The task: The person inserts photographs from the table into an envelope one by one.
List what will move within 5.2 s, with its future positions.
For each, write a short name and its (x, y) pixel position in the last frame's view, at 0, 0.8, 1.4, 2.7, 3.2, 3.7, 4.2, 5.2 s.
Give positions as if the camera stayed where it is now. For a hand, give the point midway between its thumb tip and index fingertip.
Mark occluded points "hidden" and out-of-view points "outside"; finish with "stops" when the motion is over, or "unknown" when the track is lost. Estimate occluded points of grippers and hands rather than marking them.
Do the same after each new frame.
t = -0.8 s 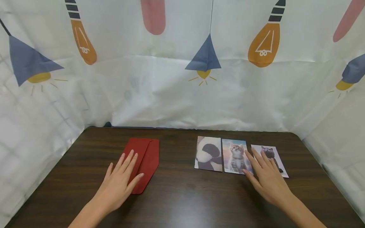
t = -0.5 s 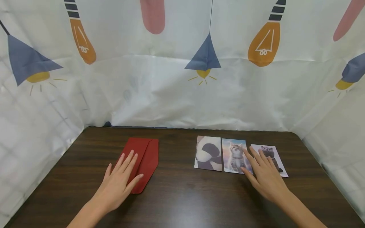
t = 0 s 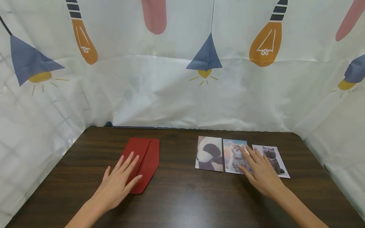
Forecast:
left hand: (135, 169) (134, 171) (133, 173) (124, 168) (124, 167) (127, 168) (129, 168) (131, 168)
right hand: (235, 159) (230, 154) (227, 150) (220, 142) (217, 140) (215, 139) stops

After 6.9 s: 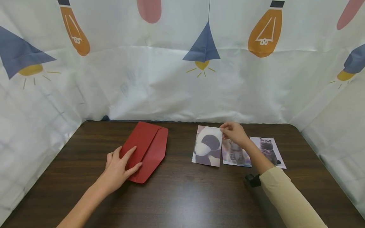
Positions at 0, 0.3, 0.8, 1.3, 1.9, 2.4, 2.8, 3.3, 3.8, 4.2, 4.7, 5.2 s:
red envelope: (144, 151) (147, 150) (149, 149) (153, 148) (156, 147) (157, 145) (158, 144) stops
panda photograph: (208, 146) (207, 146) (206, 146) (204, 147) (202, 147) (199, 148) (197, 148) (194, 147) (190, 146) (188, 145) (182, 145) (178, 145)
left hand: (131, 158) (134, 157) (136, 157) (139, 156) (143, 154) (145, 152) stops
right hand: (216, 130) (215, 130) (214, 130) (212, 130) (210, 130) (208, 131) (206, 131) (203, 130) (200, 129) (197, 129) (194, 130) (190, 130)

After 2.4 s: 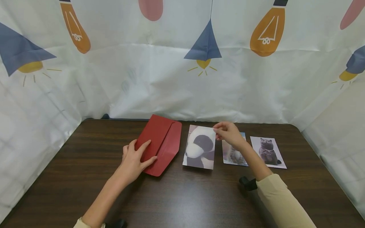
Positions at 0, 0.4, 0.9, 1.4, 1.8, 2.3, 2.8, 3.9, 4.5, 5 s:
panda photograph: (200, 147) (197, 147) (195, 146) (191, 145) (188, 144) (183, 144) (179, 144) (173, 145) stops
right hand: (209, 130) (207, 130) (204, 129) (201, 129) (198, 128) (194, 129) (191, 129) (185, 130) (182, 129) (180, 129)

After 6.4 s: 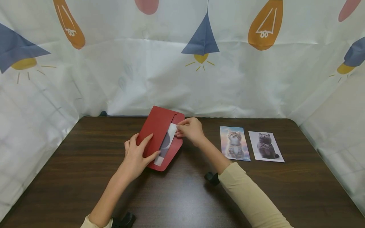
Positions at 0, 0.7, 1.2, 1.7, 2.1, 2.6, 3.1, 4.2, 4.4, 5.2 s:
right hand: (171, 126) (168, 128) (167, 129) (167, 128) (168, 128) (172, 127) (173, 127) (179, 128) (179, 127) (185, 123)

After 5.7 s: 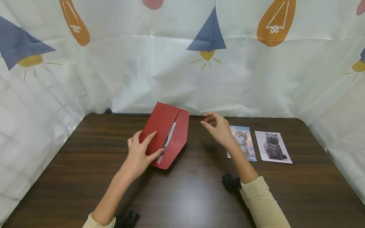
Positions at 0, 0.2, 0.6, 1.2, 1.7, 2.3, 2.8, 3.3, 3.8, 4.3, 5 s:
right hand: (198, 119) (199, 119) (203, 118) (214, 116) (220, 116) (226, 116) (232, 117) (236, 119) (241, 120) (243, 123) (243, 129)

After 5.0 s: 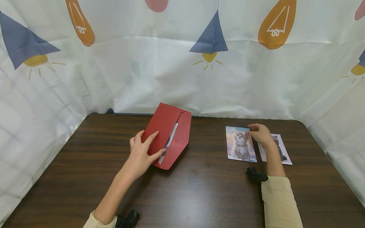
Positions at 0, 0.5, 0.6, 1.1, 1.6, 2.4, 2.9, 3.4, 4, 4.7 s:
pastel tabby kitten photograph: (241, 144) (240, 145) (240, 145) (239, 145) (239, 146) (237, 145) (237, 145) (235, 144) (230, 142) (225, 140)
right hand: (244, 130) (244, 132) (244, 132) (244, 131) (244, 129) (244, 128) (244, 128) (243, 128) (240, 126) (237, 124)

